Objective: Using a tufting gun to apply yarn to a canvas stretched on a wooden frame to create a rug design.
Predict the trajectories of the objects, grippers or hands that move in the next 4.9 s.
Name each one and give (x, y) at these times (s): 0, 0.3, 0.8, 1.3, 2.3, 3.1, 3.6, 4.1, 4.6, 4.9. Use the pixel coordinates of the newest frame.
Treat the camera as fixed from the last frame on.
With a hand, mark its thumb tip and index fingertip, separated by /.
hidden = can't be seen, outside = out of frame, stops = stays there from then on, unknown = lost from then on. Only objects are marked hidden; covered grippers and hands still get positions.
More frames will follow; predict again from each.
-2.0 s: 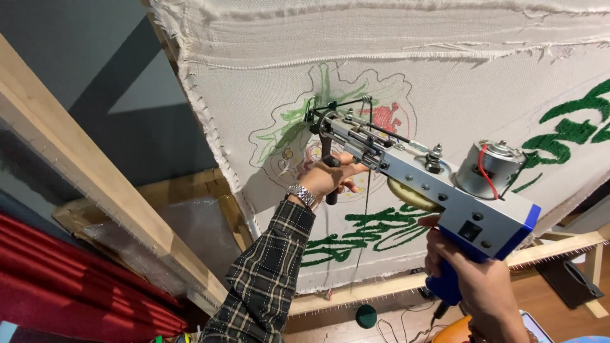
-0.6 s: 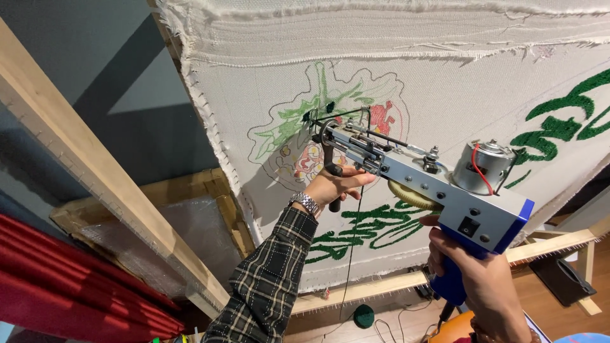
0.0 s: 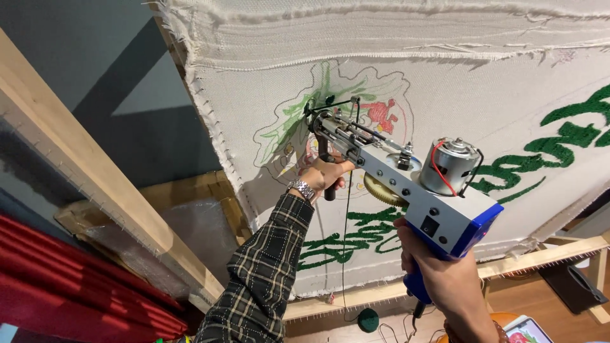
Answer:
blue and silver tufting gun: (410, 189) (412, 186) (417, 181) (442, 196) (455, 202) (419, 189) (408, 194) (396, 199) stops
left hand: (356, 165)/(345, 179) (358, 161)/(343, 172) (361, 157)/(347, 167) (377, 175)/(363, 181) (385, 193)/(386, 192) (361, 164)/(362, 180) (354, 173)/(345, 176) (345, 166)/(343, 167) (345, 164)/(340, 166) (345, 162)/(341, 160)
right hand: (401, 230)/(399, 224) (404, 227)/(408, 227) (412, 223)/(410, 219) (446, 244)/(433, 229) (459, 253)/(445, 237) (410, 229)/(410, 228) (402, 235)/(399, 236) (391, 246)/(394, 235) (384, 243)/(387, 246) (384, 239)/(391, 255)

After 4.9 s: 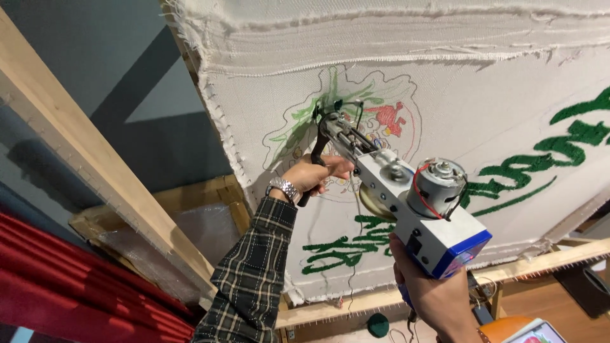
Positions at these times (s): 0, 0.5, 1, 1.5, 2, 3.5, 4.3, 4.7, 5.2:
blue and silver tufting gun: (405, 198) (409, 196) (449, 194) (495, 205) (468, 209) (408, 198) (410, 189) (412, 191) (448, 197)
left hand: (352, 163)/(348, 162) (352, 160)/(350, 159) (379, 172)/(378, 175) (400, 193)/(402, 190) (396, 198)/(395, 199) (356, 168)/(348, 174) (351, 163)/(344, 165) (353, 161)/(347, 160) (365, 175)/(361, 162)
right hand: (392, 239)/(400, 255) (402, 237)/(398, 235) (448, 247)/(439, 226) (498, 262)/(477, 239) (476, 264)/(460, 244) (403, 242)/(396, 235) (399, 234)/(398, 237) (404, 233)/(402, 236) (448, 247)/(445, 227)

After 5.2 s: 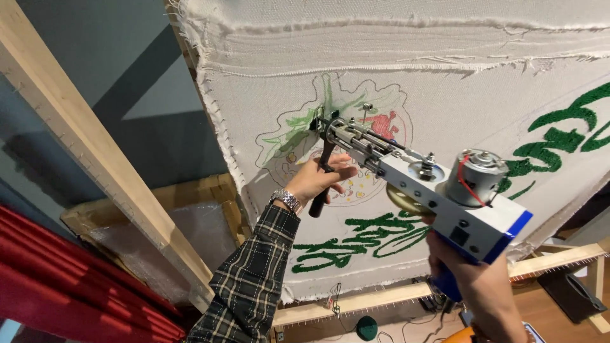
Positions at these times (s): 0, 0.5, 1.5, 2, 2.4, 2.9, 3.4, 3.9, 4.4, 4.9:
blue and silver tufting gun: (431, 192) (483, 210) (478, 212) (475, 214) (479, 213) (484, 219) (484, 218) (467, 223) (442, 231) (397, 244)
left hand: (354, 172)/(352, 160) (318, 140)/(313, 133) (306, 135)/(306, 134) (311, 131)/(309, 125) (317, 151)/(313, 146) (313, 132)/(305, 127) (321, 125)/(303, 128) (332, 168)/(325, 174) (368, 227)/(362, 244) (322, 238)/(322, 246)
right hand: (429, 238)/(427, 220) (512, 258)/(480, 239) (506, 260)/(482, 256) (501, 263)/(477, 254) (507, 264)/(483, 256) (509, 270)/(489, 255) (513, 269)/(489, 257) (521, 276)/(482, 264) (484, 274)/(458, 271) (424, 293)/(424, 263)

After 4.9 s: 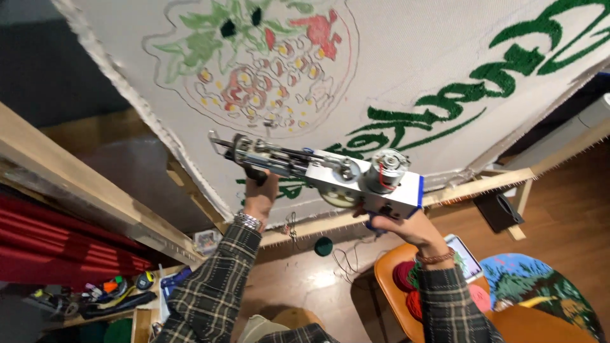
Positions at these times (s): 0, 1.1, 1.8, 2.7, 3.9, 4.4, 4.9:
blue and silver tufting gun: (341, 176) (292, 281) (280, 327) (287, 271) hidden hidden (312, 263)
loose green yarn bundle: (415, 275) (415, 275) (415, 275) (415, 275) (406, 277) (402, 277) (410, 233)
left hand: (269, 172)/(269, 180) (246, 269)/(238, 281) (234, 316)/(220, 332) (257, 289)/(256, 280) unknown
right hand: (357, 224)/(362, 194) (311, 317)/(323, 301) outside outside/(377, 330) (417, 281)/(423, 265) (414, 275)/(412, 269) (438, 235)/(436, 232)

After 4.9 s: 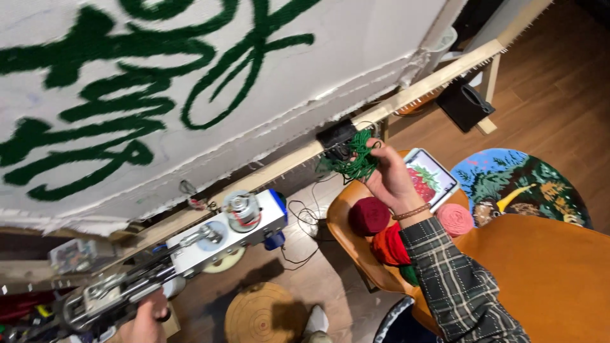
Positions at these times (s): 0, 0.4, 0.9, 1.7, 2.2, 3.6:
blue and silver tufting gun: (208, 243) (220, 256) (220, 266) (207, 267) (211, 266) (202, 236)
loose green yarn bundle: (355, 159) (310, 214) (268, 256) stops
left hand: (157, 294)/(161, 305) (161, 304)/(163, 314) (190, 294)/(185, 310) (171, 301)/(173, 305) (179, 286)/(171, 298) (151, 254)/(155, 252)
right hand: (368, 153)/(364, 149) (273, 263)/(265, 231) (242, 280)/(234, 253) (241, 267)/(245, 262) (229, 294)/(232, 281) (216, 258)/(219, 251)

